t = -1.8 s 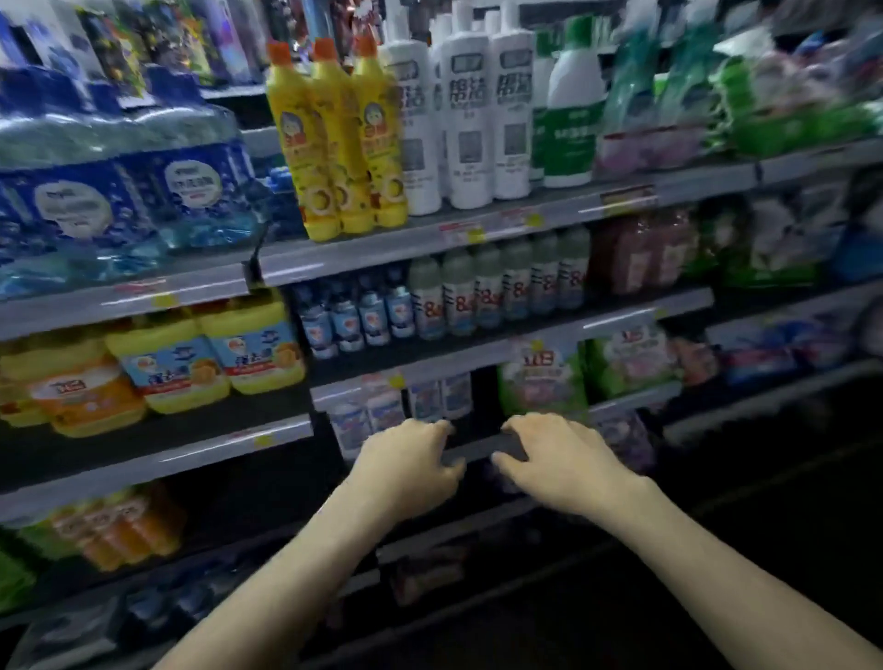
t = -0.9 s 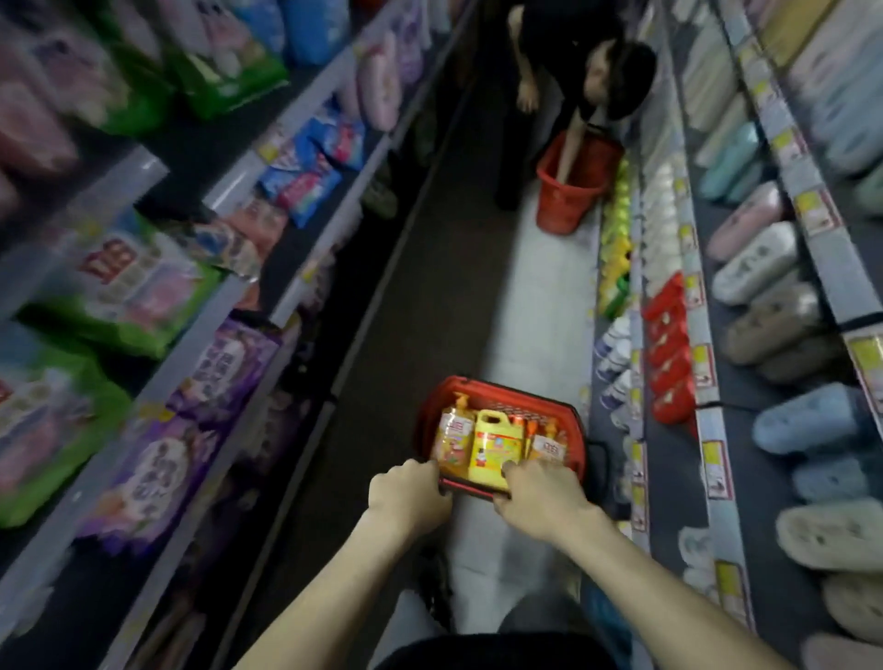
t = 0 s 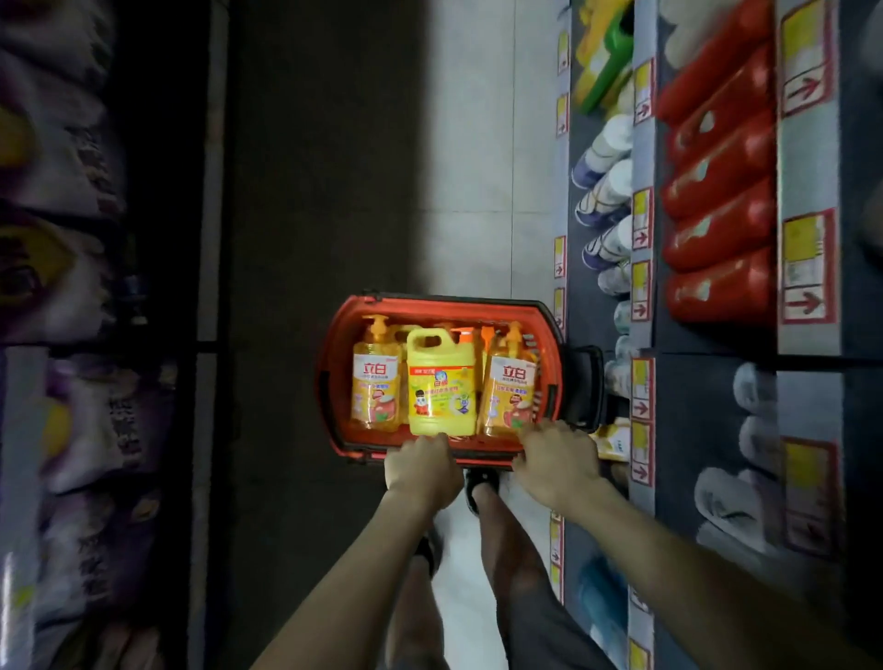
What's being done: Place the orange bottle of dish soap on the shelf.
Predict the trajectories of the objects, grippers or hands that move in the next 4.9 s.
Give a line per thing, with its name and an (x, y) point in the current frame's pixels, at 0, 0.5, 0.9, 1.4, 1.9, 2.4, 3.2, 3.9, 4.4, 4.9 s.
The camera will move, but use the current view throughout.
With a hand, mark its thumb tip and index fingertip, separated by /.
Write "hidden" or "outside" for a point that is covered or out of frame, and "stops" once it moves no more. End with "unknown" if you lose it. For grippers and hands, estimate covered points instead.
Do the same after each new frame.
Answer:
orange dish soap pump bottle: (509, 387) (509, 387) (510, 382) (501, 382) (500, 385) (469, 374) hidden hidden hidden hidden
left hand: (450, 459)/(441, 450) (480, 411)/(470, 406) (490, 407)/(488, 412) (476, 396)/(478, 404) (481, 374)/(496, 384) (447, 361)/(470, 356) unknown
right hand: (519, 450)/(527, 429) (516, 409)/(528, 395) (500, 395)/(504, 398) (480, 403)/(490, 404) (495, 415)/(496, 401) (478, 422)/(478, 384) unknown

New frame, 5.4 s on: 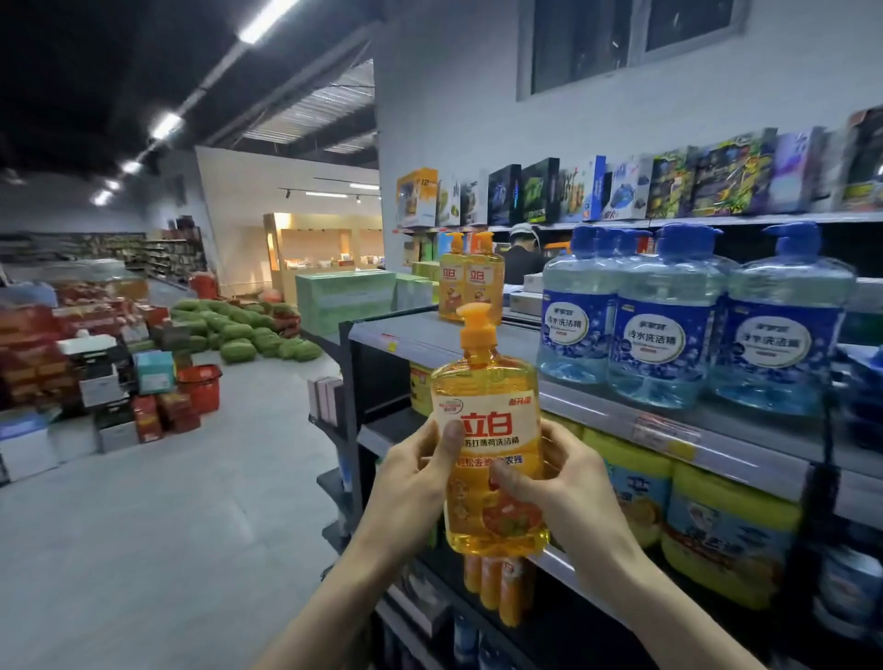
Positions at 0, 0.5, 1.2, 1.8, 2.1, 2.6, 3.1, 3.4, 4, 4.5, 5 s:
orange dish soap pump bottle: (488, 446) (457, 322) (410, 275) (400, 286) (404, 284) (429, 288) (489, 295) (504, 292) (512, 289) stops
left hand: (459, 417)/(475, 406) (432, 306)/(447, 304) (389, 259)/(403, 255) (400, 279)/(402, 274) (400, 276)/(404, 274) (423, 283)/(427, 279) (467, 316)/(478, 300) (480, 326)/(493, 312) (489, 325)/(501, 312) stops
right hand: (485, 465)/(508, 420) (457, 337)/(473, 303) (409, 288)/(419, 268) (398, 292)/(403, 277) (400, 287)/(417, 278) (425, 291)/(446, 285) (488, 300)/(508, 292) (509, 301)/(529, 295) (516, 298)/(539, 292) (514, 298)/(534, 295) (506, 314)/(521, 307)

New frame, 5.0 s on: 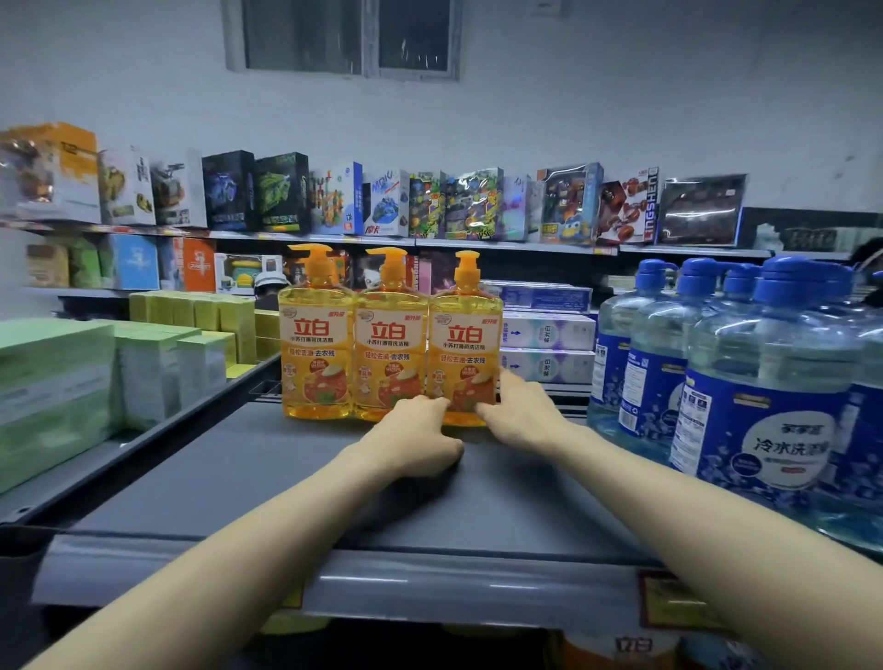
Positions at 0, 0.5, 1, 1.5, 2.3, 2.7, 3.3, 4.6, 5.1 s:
left hand: (456, 441)/(445, 405) (504, 458)/(488, 448) outside outside unknown
right hand: (476, 401)/(482, 381) (529, 460)/(533, 458) outside outside unknown

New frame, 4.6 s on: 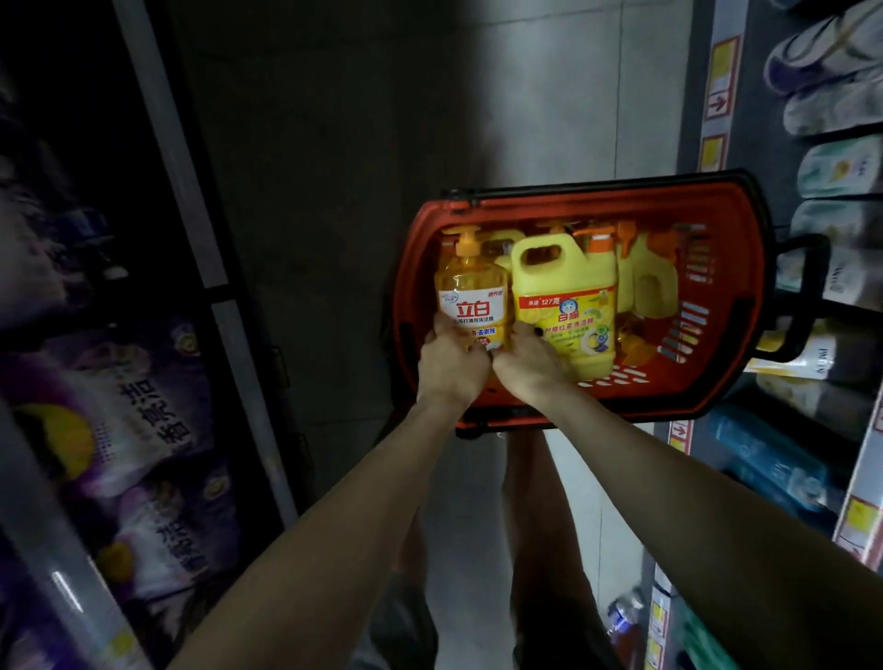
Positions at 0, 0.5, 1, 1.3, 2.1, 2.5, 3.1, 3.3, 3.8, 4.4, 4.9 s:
orange dish soap pump bottle: (472, 304) (472, 308) (485, 327) (503, 340) hidden hidden hidden hidden hidden hidden hidden
left hand: (481, 343)/(455, 315) (476, 336)/(454, 316) (494, 345)/(475, 330) (499, 366)/(494, 337) unknown
right hand: (492, 344)/(505, 333) (471, 327)/(497, 314) (491, 348)/(505, 330) (507, 345)/(523, 334) unknown

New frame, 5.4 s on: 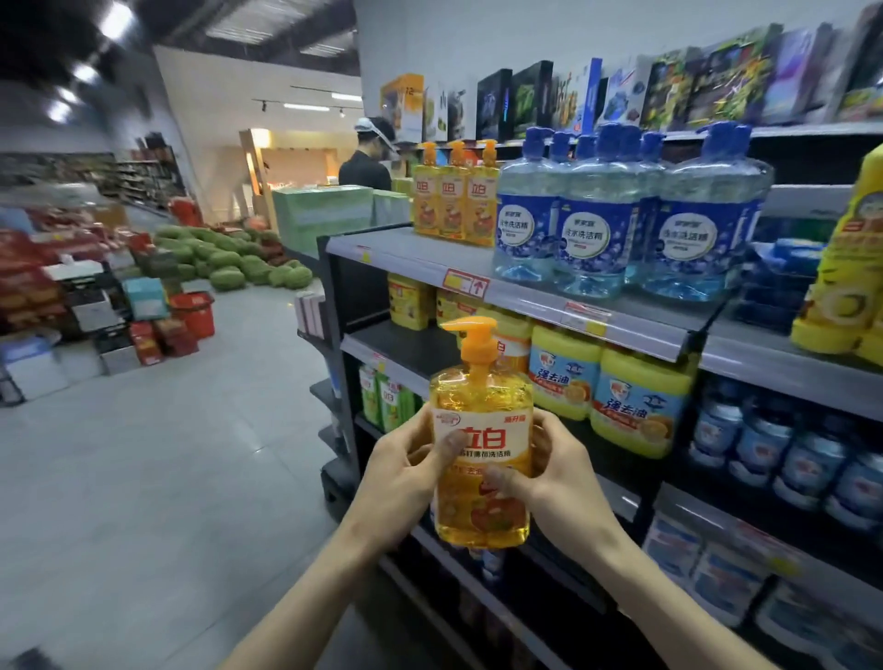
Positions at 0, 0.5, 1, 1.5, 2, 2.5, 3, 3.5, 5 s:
orange dish soap pump bottle: (481, 448) (378, 323) (342, 239) (364, 183) (381, 184) (391, 196) (394, 200) (405, 199) (404, 196)
left hand: (465, 420)/(474, 401) (356, 309)/(368, 296) (322, 234)/(332, 217) (349, 186)/(351, 164) (367, 177)/(375, 165) (381, 180)/(390, 175) (380, 207)/(387, 207) (393, 211)/(401, 215) (383, 223)/(393, 209)
right hand: (479, 465)/(505, 409) (377, 338)/(401, 301) (349, 263)/(365, 224) (362, 204)/(379, 166) (384, 203)/(398, 174) (393, 204)/(403, 184) (393, 218)/(408, 199) (400, 215)/(422, 204) (407, 219)/(426, 214)

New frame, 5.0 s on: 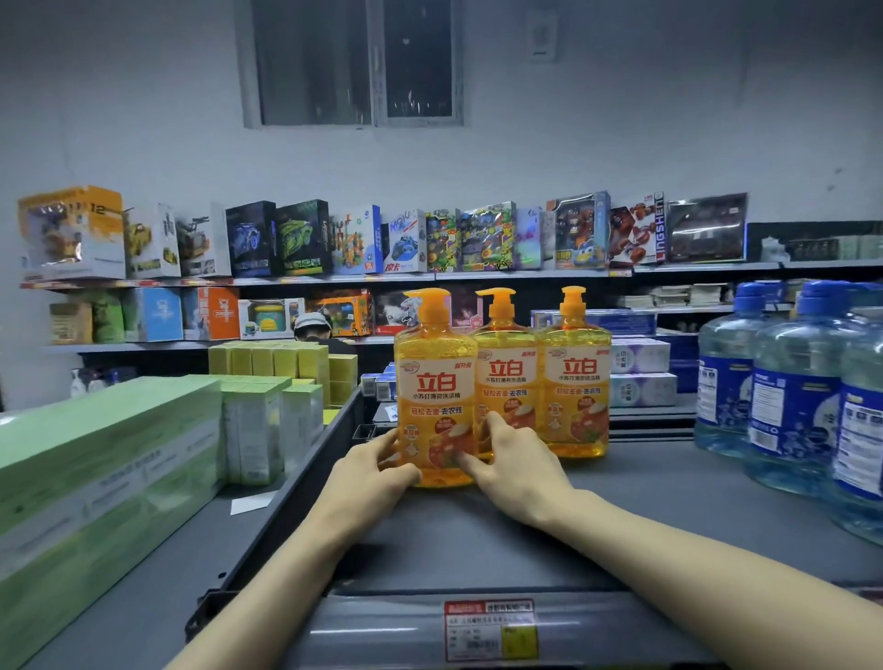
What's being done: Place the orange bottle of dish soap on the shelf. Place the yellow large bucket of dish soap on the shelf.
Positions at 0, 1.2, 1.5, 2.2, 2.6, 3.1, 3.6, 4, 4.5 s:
left hand: (421, 481)/(430, 438) outside outside unknown
right hand: (452, 449)/(474, 425) outside outside unknown

